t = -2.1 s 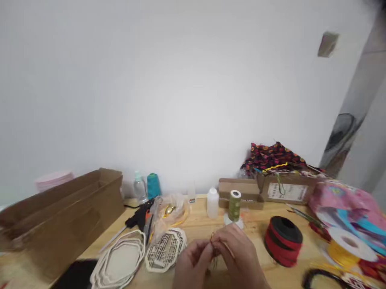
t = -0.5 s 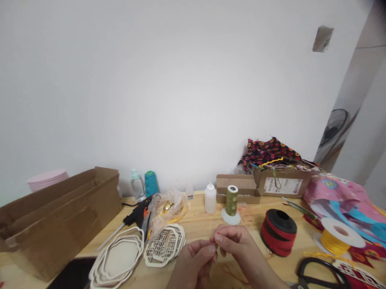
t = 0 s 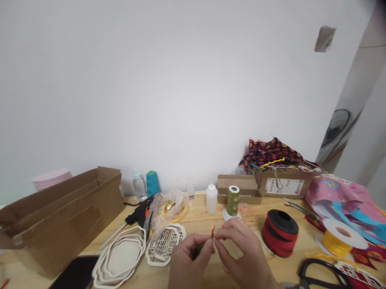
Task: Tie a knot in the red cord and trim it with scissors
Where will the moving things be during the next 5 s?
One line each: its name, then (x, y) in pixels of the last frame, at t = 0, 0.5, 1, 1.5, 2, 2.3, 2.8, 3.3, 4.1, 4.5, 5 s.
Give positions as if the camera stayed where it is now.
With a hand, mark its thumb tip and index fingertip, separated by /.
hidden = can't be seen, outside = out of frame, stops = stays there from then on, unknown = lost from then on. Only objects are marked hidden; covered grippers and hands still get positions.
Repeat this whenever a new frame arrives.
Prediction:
red cord with green tassel: (213, 234) (212, 235) (210, 234) (212, 234) (213, 235) (211, 233) (213, 234) (216, 239) (218, 236) (217, 245) (214, 234)
left hand: (213, 241)/(214, 246) (214, 243)/(216, 248) (213, 241)/(214, 244) (214, 242)/(216, 246) (211, 241)/(213, 245) (210, 239)/(212, 243) (212, 242)/(214, 247) (214, 244)/(216, 250) (218, 241)/(216, 248) (215, 245)/(209, 255) (210, 236)/(206, 250)

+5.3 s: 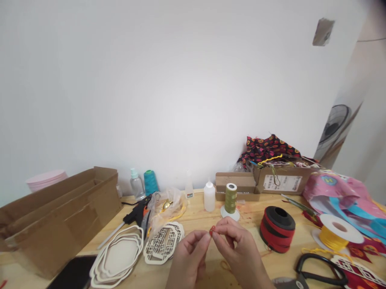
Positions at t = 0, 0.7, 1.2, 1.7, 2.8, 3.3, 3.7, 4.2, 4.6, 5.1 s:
red cord with green tassel: (212, 231) (211, 232) (212, 233) (210, 236) (214, 240) (213, 241) (216, 237) (216, 242) (213, 234) (210, 230)
left hand: (211, 233)/(210, 241) (209, 237)/(214, 229) (210, 236)/(216, 233) (208, 234)/(208, 253) (214, 237)/(210, 256) (212, 238)/(219, 250) (219, 241)/(216, 260) (213, 243)/(213, 258) (213, 236)/(216, 249) (210, 238)/(215, 238)
right hand: (212, 231)/(207, 238) (213, 233)/(210, 242) (213, 233)/(209, 242) (213, 234)/(210, 242) (213, 244)/(207, 242) (216, 240)/(215, 243) (218, 240)/(216, 243) (219, 244)/(213, 249) (213, 236)/(210, 235) (214, 233)/(212, 241)

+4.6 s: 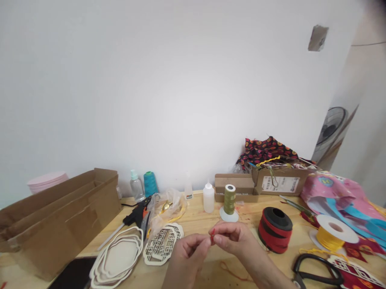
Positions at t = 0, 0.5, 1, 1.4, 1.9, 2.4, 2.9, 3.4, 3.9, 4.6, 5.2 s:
left hand: (212, 237)/(215, 249) (209, 238)/(214, 238) (208, 240)/(213, 251) (209, 238)/(214, 251) (210, 239)/(214, 250) (211, 242)/(216, 256) (206, 234)/(208, 252) (211, 237)/(214, 254) (208, 237)/(210, 256) (210, 240)/(213, 260) (209, 238)/(212, 255)
right hand: (212, 236)/(209, 235) (213, 234)/(211, 241) (210, 237)/(212, 246) (209, 236)/(216, 245) (211, 234)/(215, 245) (217, 235)/(210, 238) (216, 238)/(210, 241) (217, 237)/(215, 242) (220, 234)/(216, 241) (218, 237)/(216, 245) (221, 237)/(220, 237)

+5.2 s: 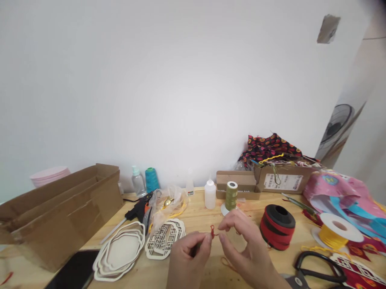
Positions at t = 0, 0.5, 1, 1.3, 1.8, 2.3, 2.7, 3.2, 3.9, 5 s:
left hand: (210, 234)/(213, 251) (211, 231)/(217, 241) (214, 234)/(217, 250) (214, 236)/(218, 251) (211, 231)/(215, 245) (215, 232)/(215, 248) (210, 231)/(213, 242) (209, 232)/(212, 246) (208, 229)/(213, 239) (208, 227)/(214, 237)
right hand: (223, 233)/(221, 233) (222, 229)/(218, 228) (220, 236)/(216, 240) (223, 235)/(220, 241) (222, 239)/(216, 238) (220, 234)/(217, 241) (223, 230)/(219, 237) (221, 235)/(216, 242) (216, 231)/(212, 234) (219, 232)/(213, 235)

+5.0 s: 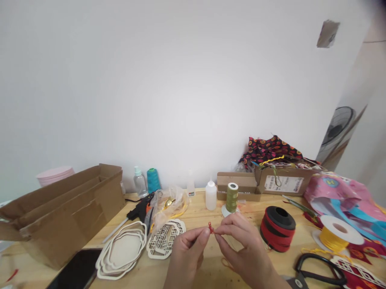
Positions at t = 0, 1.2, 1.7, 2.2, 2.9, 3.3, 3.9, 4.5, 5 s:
red cord with green tassel: (210, 229) (213, 232) (215, 239) (229, 267) (214, 232) (212, 229) stops
left hand: (209, 227)/(215, 237) (212, 229)/(218, 242) (216, 237)/(219, 255) (223, 268)/(229, 285) (212, 232)/(216, 240) (212, 231)/(217, 233) (210, 228)/(213, 235) (213, 229)/(214, 228) (212, 229)/(214, 232)
right hand: (220, 232)/(214, 235) (224, 232)/(220, 239) (221, 234)/(218, 241) (234, 260)/(230, 266) (217, 230)/(215, 239) (215, 232)/(212, 241) (212, 238)/(213, 241) (216, 227)/(214, 236) (215, 227)/(217, 237)

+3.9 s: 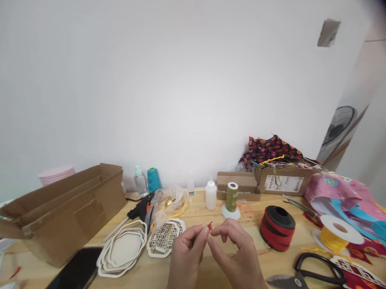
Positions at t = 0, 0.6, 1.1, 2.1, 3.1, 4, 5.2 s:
red cord with green tassel: (210, 227) (212, 228) (212, 228) (210, 229) (214, 229) (212, 230) (212, 235)
left hand: (209, 227)/(213, 235) (212, 229)/(214, 227) (211, 228)/(213, 231) (209, 229)/(211, 238) (215, 230)/(216, 233) (212, 229)/(214, 234) (212, 235)/(210, 245)
right hand: (211, 237)/(212, 240) (215, 226)/(214, 236) (215, 226)/(217, 236) (215, 232)/(215, 235) (221, 230)/(220, 242) (220, 229)/(219, 237) (215, 232)/(211, 233)

